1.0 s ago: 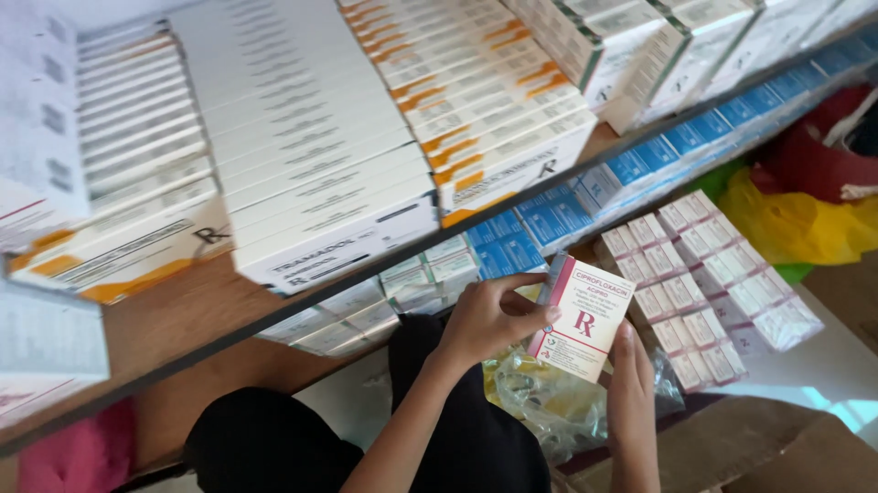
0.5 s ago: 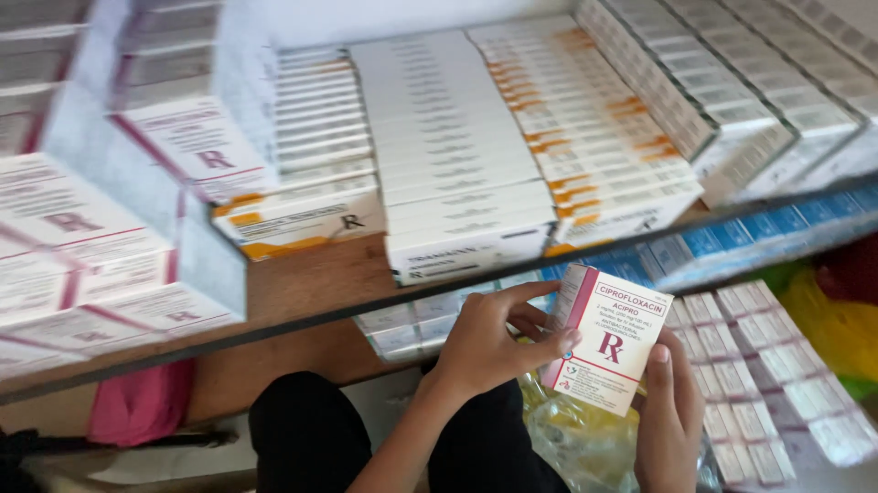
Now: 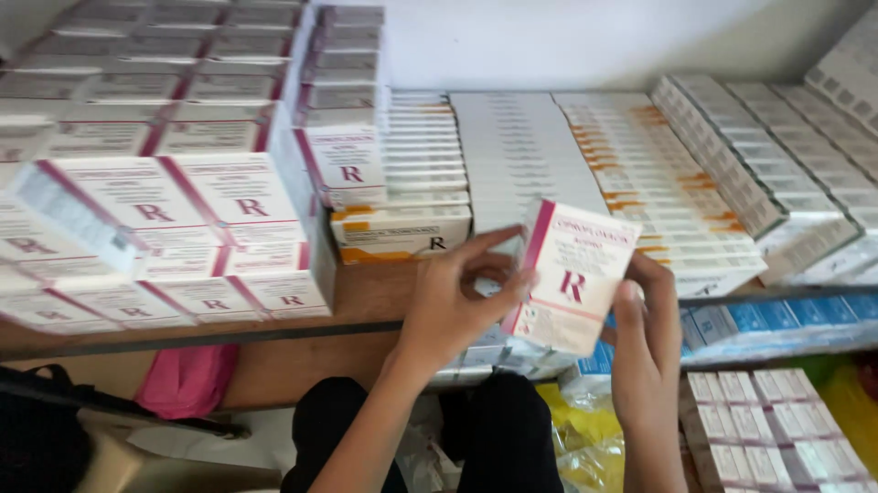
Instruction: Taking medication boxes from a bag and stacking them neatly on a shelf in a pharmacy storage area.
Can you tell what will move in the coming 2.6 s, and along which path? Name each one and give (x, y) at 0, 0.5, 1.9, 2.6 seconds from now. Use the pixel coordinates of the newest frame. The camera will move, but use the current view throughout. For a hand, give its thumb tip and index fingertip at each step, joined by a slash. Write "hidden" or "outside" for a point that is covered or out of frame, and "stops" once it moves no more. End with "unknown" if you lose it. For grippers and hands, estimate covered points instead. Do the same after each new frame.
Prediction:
white and magenta ciprofloxacin box: (572, 278) (459, 150) (434, 41) (420, 46)
left hand: (531, 280)/(517, 232) (430, 167)/(415, 145) (456, 90)/(423, 64) (472, 222)/(479, 196)
right hand: (628, 287)/(623, 258) (473, 176)/(500, 136) (439, 76)/(467, 54) (479, 155)/(483, 134)

